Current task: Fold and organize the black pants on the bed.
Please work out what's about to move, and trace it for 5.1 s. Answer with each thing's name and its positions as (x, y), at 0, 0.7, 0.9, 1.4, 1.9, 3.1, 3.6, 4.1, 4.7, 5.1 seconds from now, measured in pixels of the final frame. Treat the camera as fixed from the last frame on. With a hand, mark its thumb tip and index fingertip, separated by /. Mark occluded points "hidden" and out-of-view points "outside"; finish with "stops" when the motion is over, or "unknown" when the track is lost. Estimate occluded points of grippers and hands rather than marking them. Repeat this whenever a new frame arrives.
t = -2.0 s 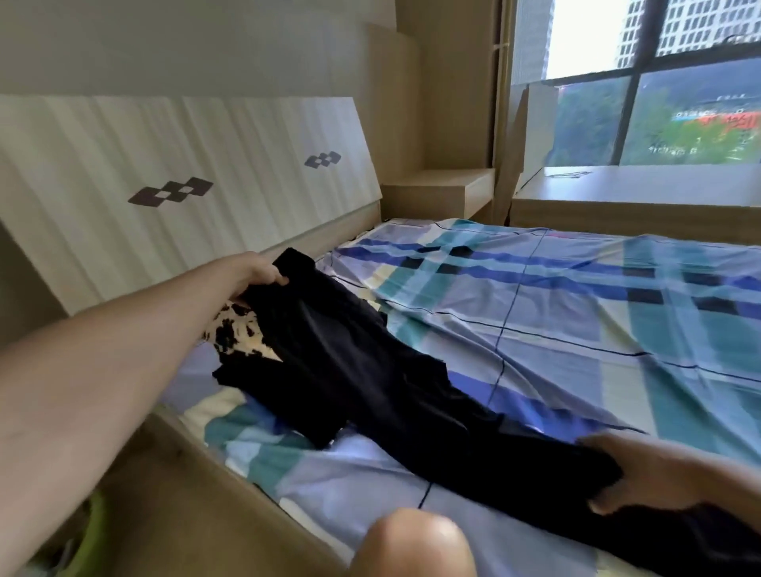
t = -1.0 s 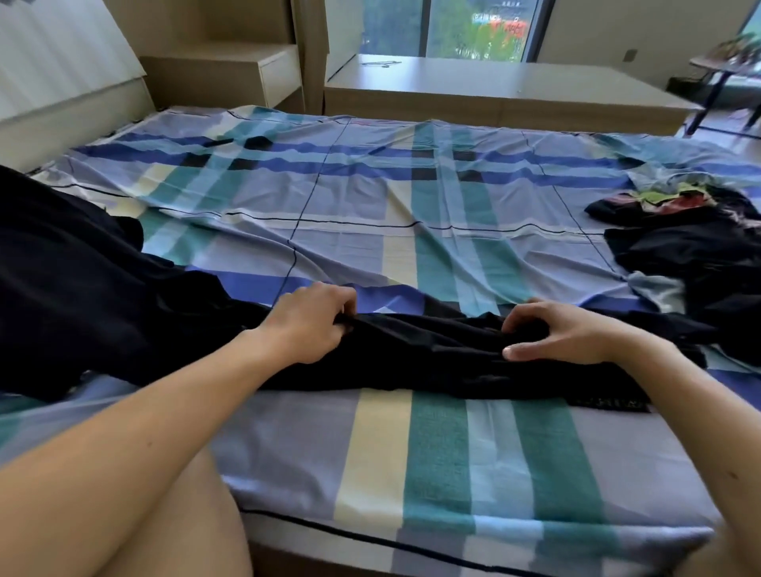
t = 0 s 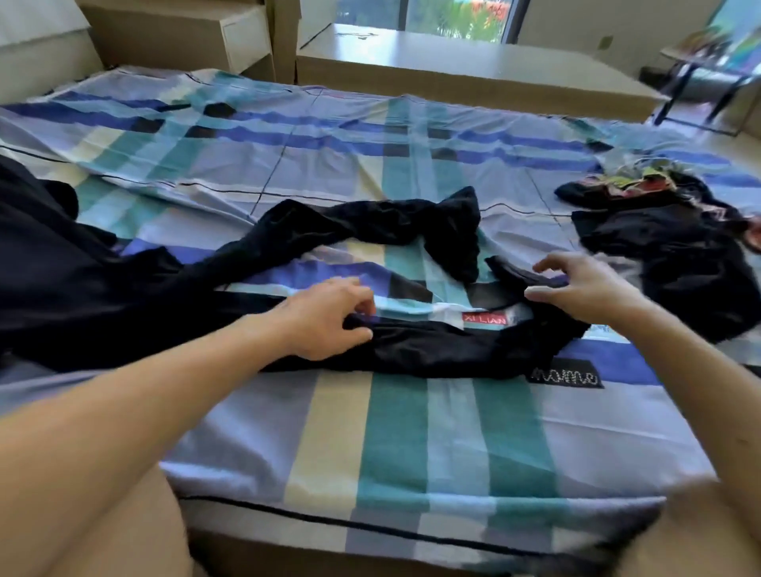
black pants: (238, 312) (278, 324) (279, 319) (325, 363) (371, 333) (281, 314) (235, 320) (261, 331) (279, 330) (289, 328)
left hand: (370, 329)/(368, 318) (404, 371)/(406, 354) (412, 371)/(404, 358) (386, 326)/(364, 326) (366, 279)/(367, 271) (397, 362)/(404, 318) (375, 343)/(369, 316) (242, 287)/(225, 256) (313, 272)/(283, 266) (335, 295)/(348, 290)
right hand: (524, 299)/(531, 279) (670, 350)/(647, 313) (639, 320)/(651, 320) (755, 307)/outside (746, 329)/outside (713, 363)/(728, 347) (591, 376)/(574, 344) (457, 360)/(452, 343) (453, 365)/(453, 353) (475, 338)/(482, 330)

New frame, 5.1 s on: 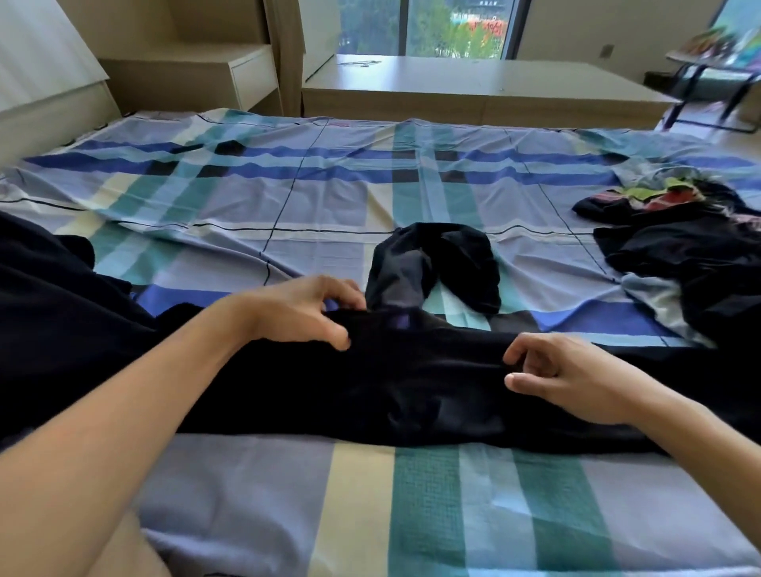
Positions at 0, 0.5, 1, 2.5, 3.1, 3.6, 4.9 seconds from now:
black pants: (303, 381) (289, 345) (299, 366) (358, 406) (390, 370) (398, 359) (400, 343)
left hand: (350, 343)/(364, 335) (403, 360)/(440, 352) (433, 364)/(432, 311) (397, 355)/(381, 349) (379, 299)/(369, 293) (316, 286)/(315, 283) (439, 422)/(429, 417)
right hand: (502, 380)/(509, 369) (506, 348)/(518, 345) (474, 320)/(483, 276) (598, 381)/(602, 352) outside outside (760, 410)/outside

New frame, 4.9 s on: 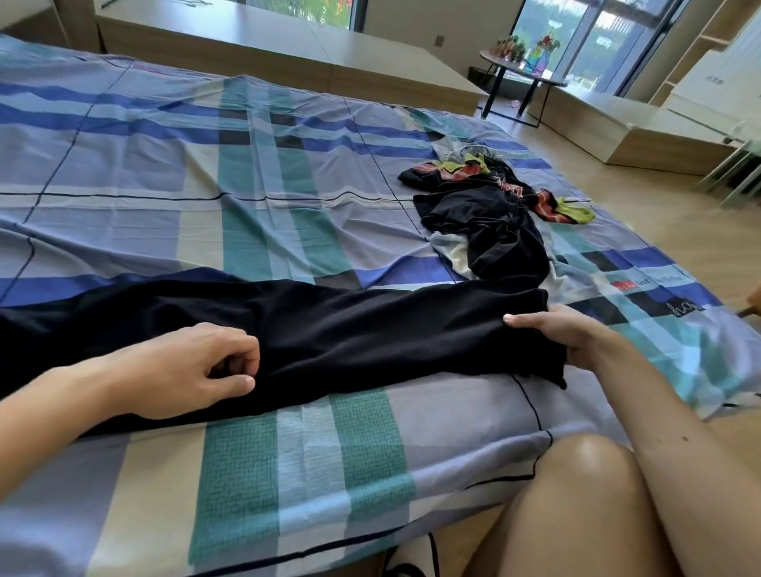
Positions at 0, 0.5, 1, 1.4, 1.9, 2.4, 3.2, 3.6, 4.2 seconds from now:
black pants: (226, 315) (109, 348) (103, 366) (111, 395) (83, 344) (145, 397) (200, 364) (259, 368) (207, 379)
left hand: (256, 385)/(243, 382) (262, 352)/(271, 339) (303, 397)/(308, 349) (160, 245)/(197, 299) (213, 307)/(192, 251) (245, 301)/(236, 314) (257, 265)/(264, 256) (362, 268)/(355, 280) (255, 299)/(241, 262)

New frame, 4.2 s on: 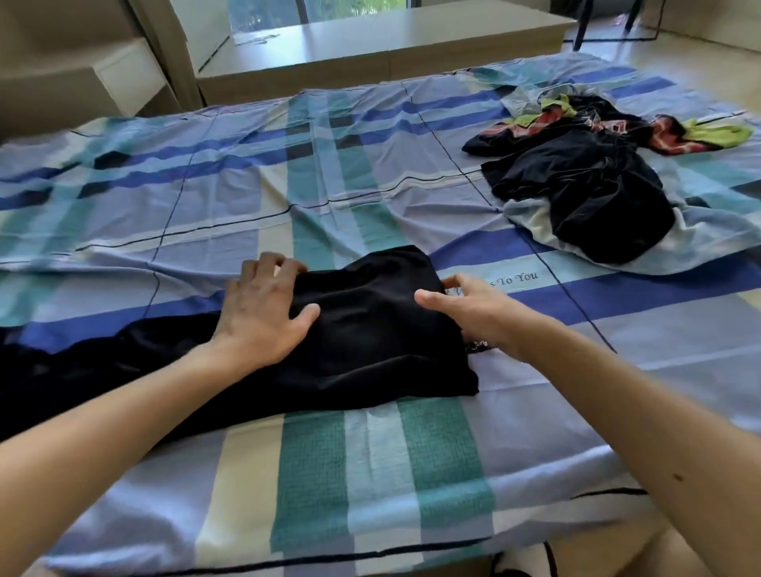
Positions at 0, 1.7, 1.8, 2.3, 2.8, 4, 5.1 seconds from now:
black pants: (279, 381) (336, 343) (338, 341) (291, 327) (323, 321) (462, 323) (390, 345)
left hand: (316, 302)/(300, 268) (237, 324)/(227, 309) (206, 328)/(195, 328) (176, 311)/(163, 320) (115, 374)/(100, 375) (378, 328)/(375, 299) (353, 327)/(371, 306)
right hand: (413, 293)/(425, 301) (436, 291)/(450, 236) (337, 339)/(333, 291) (262, 393)/(286, 381) (250, 372)/(264, 306) (588, 268)/(583, 244) (476, 310)/(487, 258)

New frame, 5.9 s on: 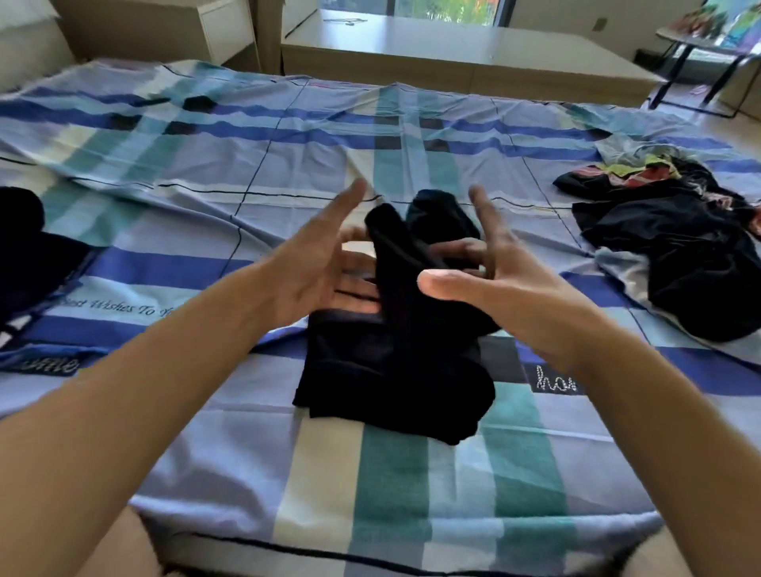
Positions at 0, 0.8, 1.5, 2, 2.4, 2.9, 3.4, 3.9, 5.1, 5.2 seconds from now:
black pants: (404, 339) (381, 347) (384, 348) (373, 349) (374, 350) (375, 346) (363, 349) (369, 346) outside outside
left hand: (378, 193)/(401, 249) (460, 265)/(449, 264) (424, 245)/(417, 257) (462, 286)/(432, 294) (442, 268)/(435, 278) (442, 246)/(441, 254) (339, 362)/(349, 278) (331, 336)/(334, 274) outside outside
right hand: (416, 283)/(466, 182) (404, 386)/(429, 375) (427, 470)/(436, 462) (451, 298)/(455, 303) (435, 364)/(465, 353) (374, 390)/(417, 397) (387, 352)/(403, 301) (400, 367)/(400, 315) outside outside

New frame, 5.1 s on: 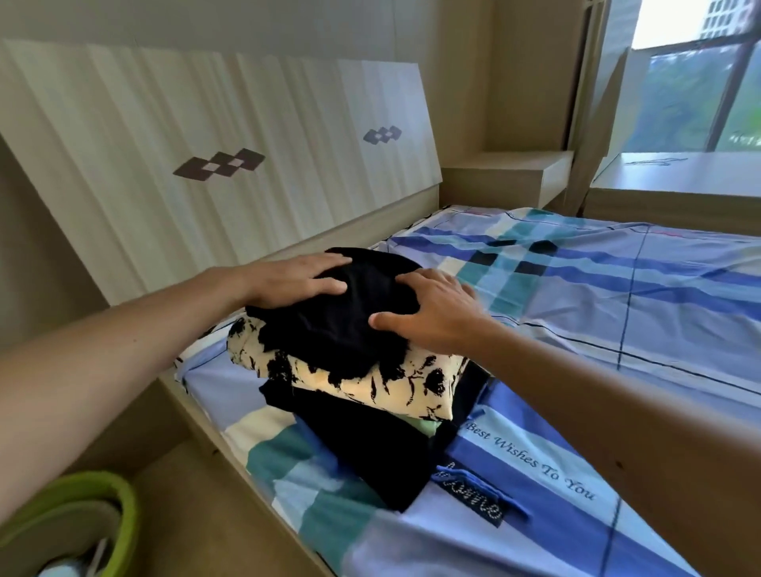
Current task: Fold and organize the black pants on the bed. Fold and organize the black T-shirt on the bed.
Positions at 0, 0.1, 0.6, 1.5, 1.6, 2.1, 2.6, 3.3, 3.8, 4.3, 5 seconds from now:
black pants: (345, 312) (342, 309) (361, 318) hidden hidden hidden hidden hidden hidden hidden hidden
left hand: (347, 283)/(354, 258) (349, 277)/(350, 250) (460, 261)/(459, 236) outside unknown
right hand: (368, 312)/(396, 271) (368, 305)/(399, 264) (456, 293)/(481, 229) outside outside unknown

